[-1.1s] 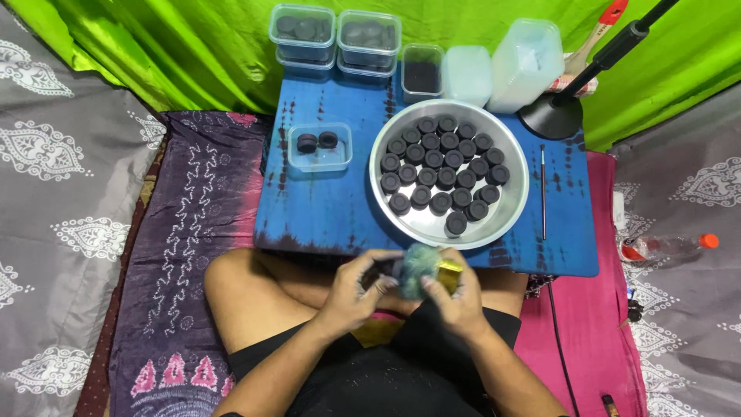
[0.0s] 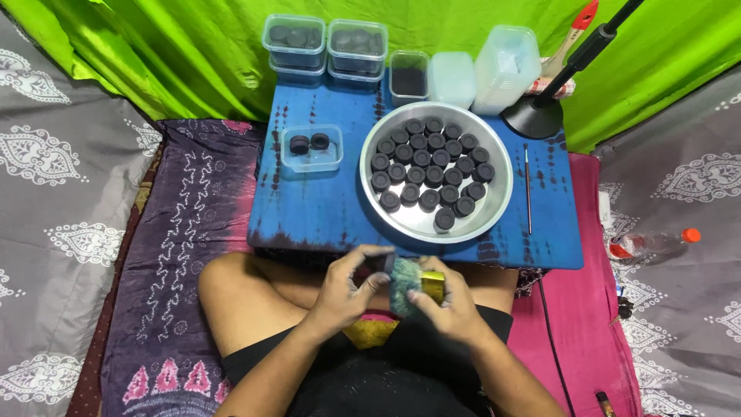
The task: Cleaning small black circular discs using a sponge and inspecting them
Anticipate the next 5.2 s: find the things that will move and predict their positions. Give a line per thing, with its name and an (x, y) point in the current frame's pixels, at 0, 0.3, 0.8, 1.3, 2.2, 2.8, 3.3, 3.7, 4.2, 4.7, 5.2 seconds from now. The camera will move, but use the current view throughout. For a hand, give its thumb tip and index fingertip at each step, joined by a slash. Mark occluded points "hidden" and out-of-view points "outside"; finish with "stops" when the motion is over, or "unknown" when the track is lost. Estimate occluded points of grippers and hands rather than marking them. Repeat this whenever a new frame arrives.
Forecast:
green fluffy brush with gold handle: (415, 285) (416, 285) (437, 266) (419, 277) (430, 263) (436, 261) (482, 94) (473, 97) (462, 108) (459, 121) (462, 118)
small black disc: (388, 264) (389, 264) (404, 275) (391, 262) (401, 262) (402, 266) (445, 104) (446, 88) (436, 101) stops
left hand: (391, 274)/(394, 252) (391, 274)/(394, 251) (407, 286)/(407, 260) (394, 272)/(395, 249) (402, 275)/(402, 249) (405, 276)/(406, 254) (448, 117)/(446, 93) (446, 97)/(445, 77) (436, 109)/(436, 88) stops
right hand: (406, 290)/(417, 284) (407, 289)/(422, 287) (430, 268)/(435, 265) (410, 282)/(423, 277) (427, 265)/(433, 259) (429, 262)/(435, 256) (476, 102)/(488, 86) (466, 98)/(478, 93) (453, 112)/(465, 105) (455, 124)/(465, 123) (457, 119)/(466, 122)

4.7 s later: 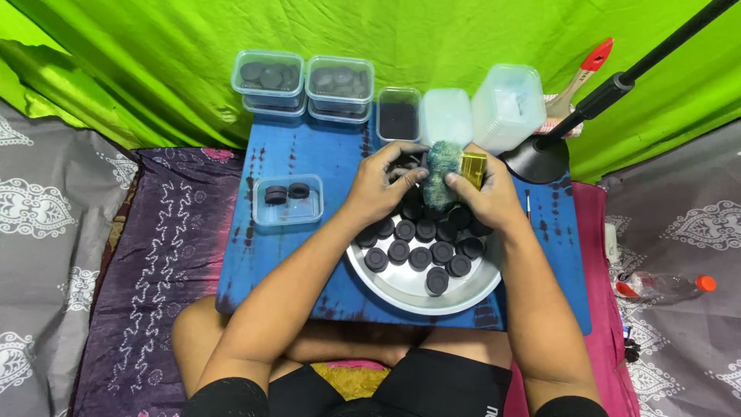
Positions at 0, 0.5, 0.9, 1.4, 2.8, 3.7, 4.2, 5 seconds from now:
green fluffy brush with gold handle: (452, 173) (455, 171) (459, 166) (459, 167) (447, 173) (461, 160) (440, 174) (459, 162)
left hand: (428, 170)/(425, 146) (425, 171)/(423, 147) (428, 178)/(428, 157) (429, 175)/(427, 150) (423, 167)/(421, 138) (428, 181)/(429, 156) (415, 165)/(414, 138) (427, 186)/(424, 164)
right hand: (447, 176)/(458, 175) (449, 173)/(460, 175) (456, 169)/(463, 168) (456, 170)/(463, 170) (446, 176)/(455, 175) (462, 159)/(470, 162) (438, 175)/(450, 174) (458, 163)/(470, 166)

